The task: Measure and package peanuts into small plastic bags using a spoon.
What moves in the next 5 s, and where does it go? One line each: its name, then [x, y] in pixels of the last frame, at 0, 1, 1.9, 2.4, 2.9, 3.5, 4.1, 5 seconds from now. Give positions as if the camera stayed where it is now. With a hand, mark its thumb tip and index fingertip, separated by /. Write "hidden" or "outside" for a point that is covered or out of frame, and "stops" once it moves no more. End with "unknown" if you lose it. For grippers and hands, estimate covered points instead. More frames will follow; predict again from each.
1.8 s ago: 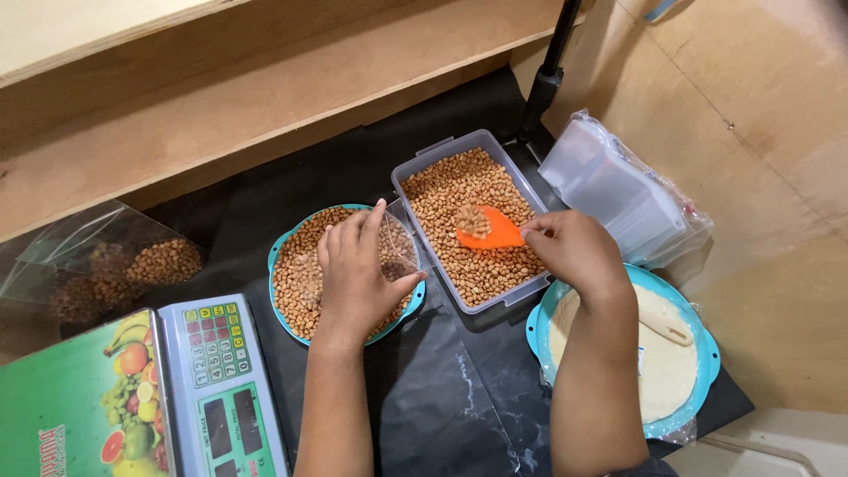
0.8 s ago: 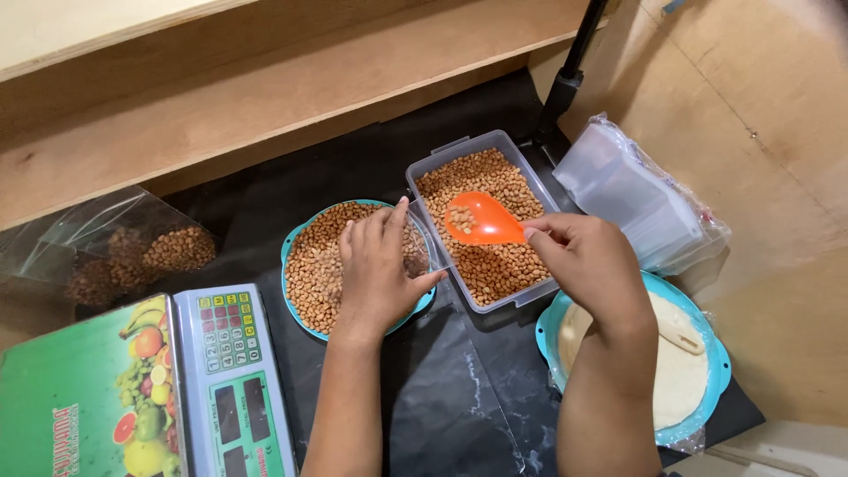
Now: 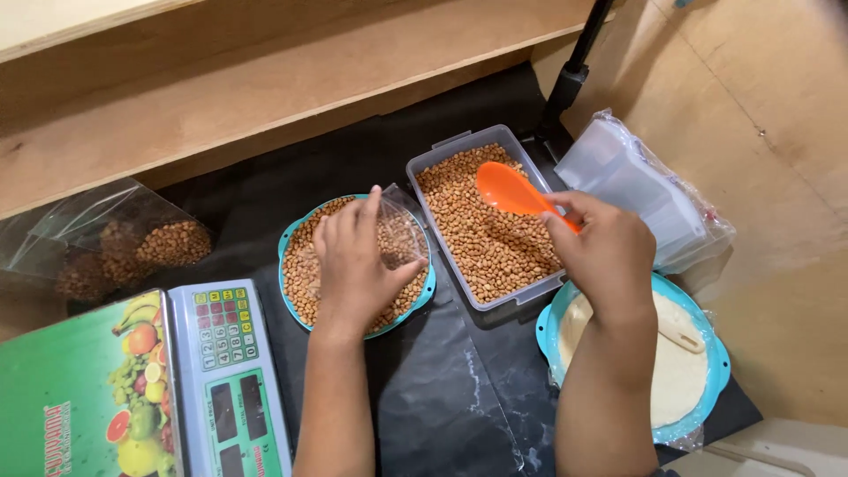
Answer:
orange plastic spoon: [517, 193] [509, 211] [521, 212] [516, 218] [502, 227] [536, 208] [567, 207] [531, 218]
small clear plastic bag: [382, 241] [386, 252] [410, 253] [408, 258] [421, 254] [422, 253] [406, 251] [400, 250]
left hand: [428, 267]/[376, 188] [437, 276]/[396, 195] [459, 284]/[424, 200] [459, 283]/[423, 201] [468, 285]/[433, 201] [467, 281]/[431, 201] [459, 278]/[417, 195] [452, 278]/[410, 195]
right hand: [546, 217]/[550, 198] [546, 226]/[541, 220] [560, 226]/[551, 220] [555, 232]/[549, 221] [539, 236]/[534, 222] [571, 226]/[568, 209] [603, 231]/[597, 213] [577, 232]/[562, 221]

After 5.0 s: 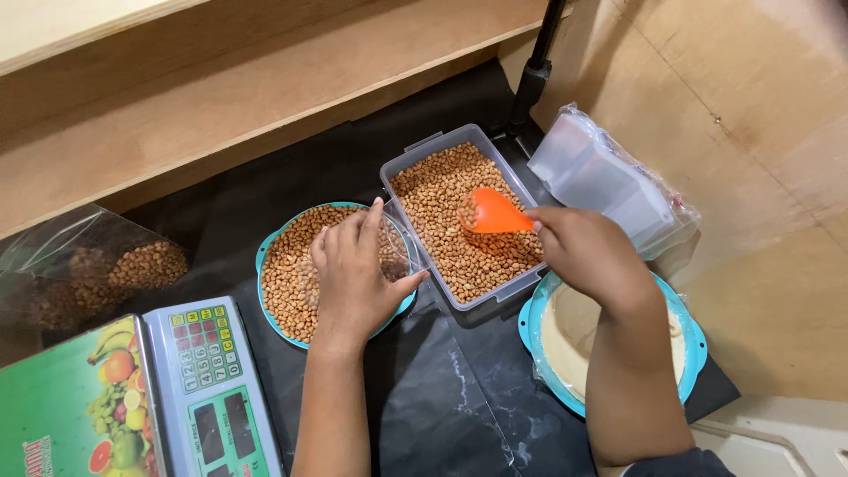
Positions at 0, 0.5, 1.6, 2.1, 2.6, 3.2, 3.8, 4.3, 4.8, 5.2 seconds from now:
orange plastic spoon: [500, 215] [451, 228] [491, 225] [502, 198] [466, 206] [445, 219] [491, 209] [480, 226] [467, 229] [481, 207]
small clear plastic bag: [371, 256] [390, 259] [372, 257] stops
right hand: [544, 226]/[530, 216] [496, 245]/[484, 222] [522, 236]/[513, 223] [543, 216]/[530, 203] [519, 227]/[500, 203] [491, 244]/[477, 217] [524, 230]/[516, 208] [515, 240]/[505, 225] [495, 243]/[489, 227] [526, 231]/[510, 208]

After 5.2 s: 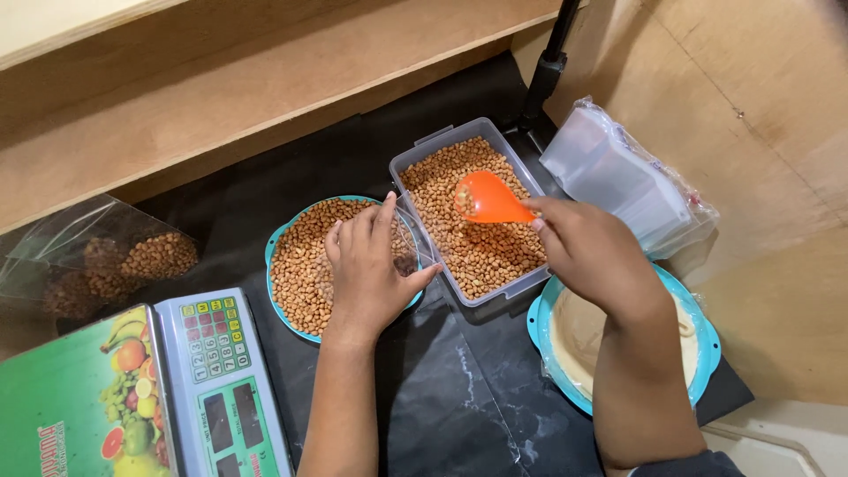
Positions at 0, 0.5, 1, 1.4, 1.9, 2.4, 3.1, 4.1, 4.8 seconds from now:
orange plastic spoon: [496, 201] [458, 212] [488, 199] [485, 225] [482, 228] [495, 202] [489, 207] [495, 247] [488, 194]
right hand: [541, 227]/[525, 203] [507, 242]/[491, 213] [527, 227]/[517, 201] [517, 244]/[507, 227] [515, 240]/[507, 227] [543, 223]/[526, 203] [531, 234]/[522, 209] [537, 246]/[529, 238] [527, 224]/[523, 205]

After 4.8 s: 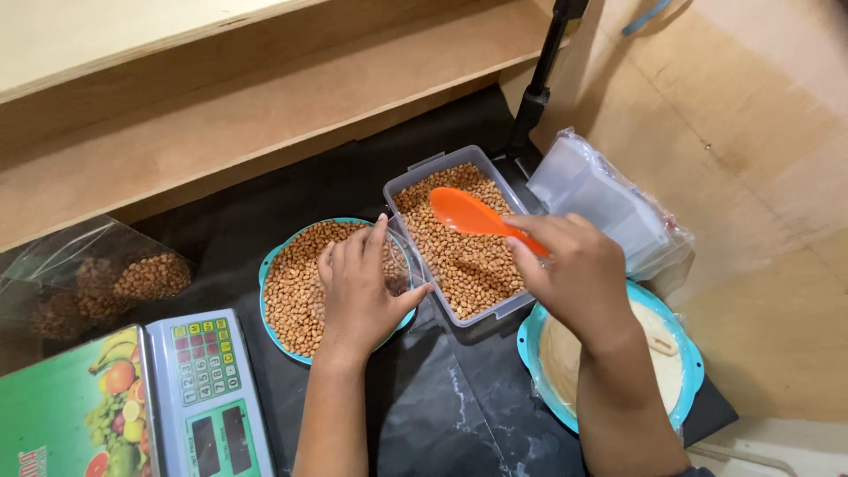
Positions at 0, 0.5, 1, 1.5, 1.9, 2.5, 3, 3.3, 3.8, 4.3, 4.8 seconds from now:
orange plastic spoon: [474, 216] [484, 268] [502, 224] [451, 231] [494, 224] [480, 256] [487, 215] [447, 230] [485, 228] [526, 223] [486, 246]
small clear plastic bag: [379, 272] [378, 272] [380, 271] [382, 269] [380, 270] [379, 270] [378, 270] [379, 269] [369, 258] [360, 256] [368, 257]
left hand: [431, 293]/[381, 216] [432, 293]/[383, 218] [433, 294]/[383, 217] [432, 293]/[383, 217] [434, 293]/[383, 217] [433, 293]/[381, 216] [432, 292]/[383, 217] [429, 292]/[380, 216] [414, 286]/[359, 209] [398, 279]/[341, 206] [412, 283]/[354, 207]
right hand: [512, 244]/[508, 226] [517, 268]/[506, 262] [540, 236]/[536, 227] [490, 255]/[486, 234] [528, 241]/[525, 225] [512, 261]/[505, 252] [528, 235]/[523, 220] [489, 255]/[484, 234] [523, 243]/[517, 228] [553, 241]/[554, 229] [523, 259]/[516, 255]

